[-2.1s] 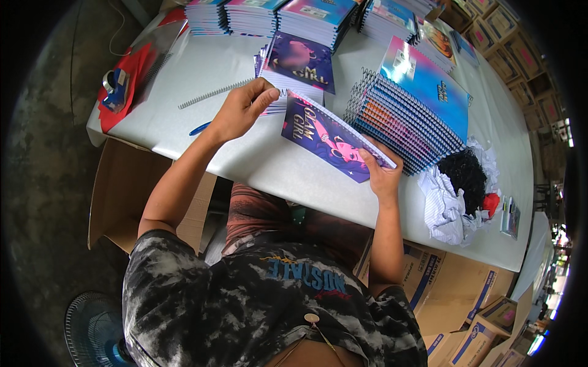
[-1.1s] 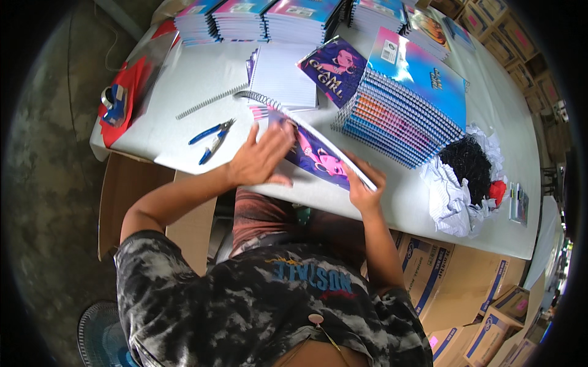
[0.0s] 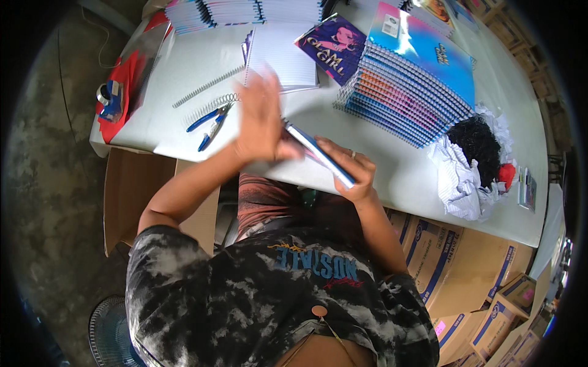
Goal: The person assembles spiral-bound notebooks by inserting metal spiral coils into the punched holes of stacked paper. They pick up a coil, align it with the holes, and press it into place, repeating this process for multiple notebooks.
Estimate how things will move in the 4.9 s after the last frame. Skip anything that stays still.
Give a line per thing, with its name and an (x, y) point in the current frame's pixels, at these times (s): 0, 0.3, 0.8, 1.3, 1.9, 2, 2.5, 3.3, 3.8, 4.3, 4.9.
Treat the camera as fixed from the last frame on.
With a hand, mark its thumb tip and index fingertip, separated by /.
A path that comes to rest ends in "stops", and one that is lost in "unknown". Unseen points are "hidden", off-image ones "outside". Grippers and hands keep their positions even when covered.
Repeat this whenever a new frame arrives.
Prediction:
Glam Girl notebook: (312, 154) (316, 151) (311, 159) (302, 121) (272, 175) (286, 163) (306, 161) (427, 61) (444, 28) (432, 48) (430, 48)
metal spiral coil: (221, 104) (242, 87) (267, 94) (292, 104) (283, 135) (287, 118) (313, 123) (436, 128) outside (442, 28) (440, 28)
left hand: (293, 166)/(278, 103) (300, 184)/(288, 118) (298, 176)/(303, 116) (330, 205)/(335, 152) (253, 134)/(245, 92) (252, 122)/(252, 105) (287, 120)/(293, 111) (320, 42)/outside (403, 2)/outside (368, 17)/(364, 34) (314, 42)/(304, 29)
right hand: (328, 159)/(324, 142) (326, 158)/(325, 138) (313, 159)/(309, 135) (312, 151)/(321, 118) (266, 146)/(273, 105) (274, 131)/(282, 114) (305, 129)/(307, 116) (479, 113)/(498, 88) (488, 87)/(494, 78) (475, 94)/(474, 94) (477, 109)/(476, 108)

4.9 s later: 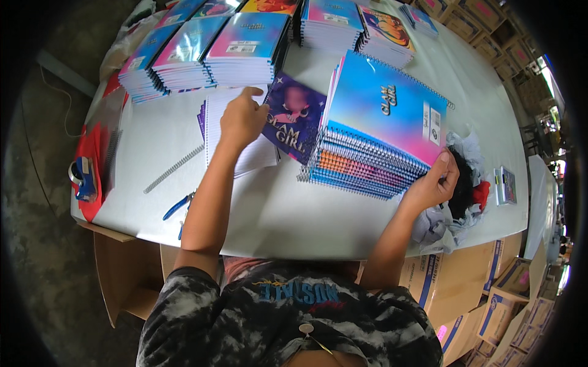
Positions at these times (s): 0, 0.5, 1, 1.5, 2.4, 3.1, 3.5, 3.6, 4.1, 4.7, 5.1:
Glam Girl notebook: (241, 138) (245, 132) (236, 137) (228, 185) (268, 216) (278, 202) (276, 209) (275, 208) (273, 217) (262, 245) (268, 243)
purple Glam Girl cover sheet: (292, 117) (254, 122) (244, 128) (238, 182) (270, 211) (281, 198) (279, 203) (278, 202) (270, 212) (248, 230) hidden
metal spiral coil: (174, 169) (174, 169) (174, 169) (174, 169) (178, 146) (200, 176) (184, 223) (175, 225) (182, 185) (188, 200) (182, 202)
left hand: (267, 108)/(256, 93) (217, 154)/(203, 149) (216, 178)/(217, 168) (206, 210)/(207, 202) (177, 153)/(177, 145) (204, 177)/(204, 182) (208, 190)/(209, 181) (211, 194)/(212, 178) (225, 189)/(208, 149) (252, 237)/(215, 201) (258, 254)/(226, 213)
right hand: (444, 157)/(443, 153) (260, 168)/(253, 151) (237, 164)/(236, 157) (257, 215)/(274, 179) (301, 219)/(298, 205) (309, 210)/(307, 193) (309, 216)/(305, 202) (310, 215)/(306, 199) (306, 222)/(294, 212) (286, 245)/(280, 233) (286, 246)/(280, 234)

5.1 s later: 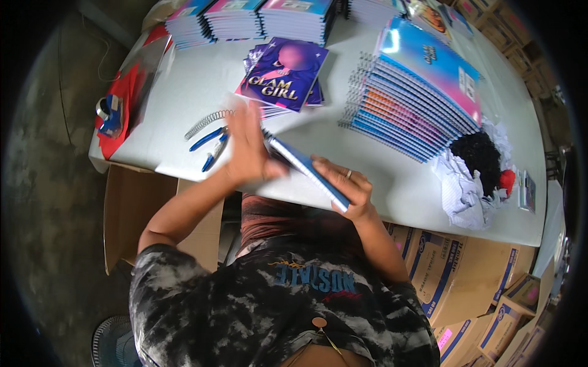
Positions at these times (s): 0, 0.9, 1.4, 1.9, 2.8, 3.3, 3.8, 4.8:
Glam Girl notebook: (305, 170) (307, 164) (314, 168) (311, 159) (313, 156) (440, 69) (435, 60) (435, 60)
Glam Girl notebook: (283, 75) (283, 75) (283, 75) (283, 75) (283, 75) (283, 75) (283, 75) (314, 128)
metal spiral coil: (221, 116) (243, 114) (250, 112) (297, 121) (337, 117) (420, 83) stops
left hand: (289, 189)/(265, 132) (300, 221)/(300, 162) (319, 206)/(302, 132) (330, 211)/(308, 144) (297, 103)/(291, 74) (384, 34)/(377, 27) (277, 121)/(283, 86) (249, 133)/(252, 105)
right hand: (323, 180)/(320, 162) (317, 171)/(315, 151) (311, 172)/(308, 147) (290, 211)/(308, 138) (334, 116)/(352, 100) (469, 107)/(484, 109) (371, 138)/(383, 122) (352, 141)/(349, 131)

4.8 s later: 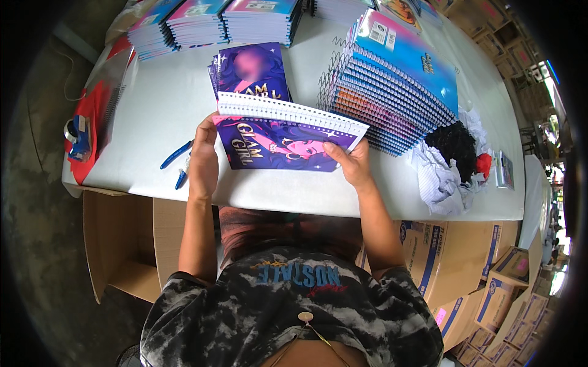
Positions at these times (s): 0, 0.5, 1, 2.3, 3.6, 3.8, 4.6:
Glam Girl notebook: (287, 136) (287, 150) (294, 147) (306, 148) stops
bunch of metal spiral coils: (115, 96) (112, 87) (136, 102) (184, 84) stops
metal spiral coil: hidden hidden hidden (201, 105) (190, 115) (209, 125) (213, 104)
left hand: (220, 145)/(222, 116) (120, 105)/(111, 98) (145, 83)/(142, 87) (254, 144)/(246, 124) (237, 108)/(233, 100) (233, 99)/(229, 101) (248, 104)/(244, 91)
right hand: (326, 145)/(322, 134) (323, 152)/(324, 145) (328, 155)/(331, 142) (340, 157)/(342, 139) (340, 160)/(339, 142) (338, 156)/(337, 139) (341, 159)/(339, 144)

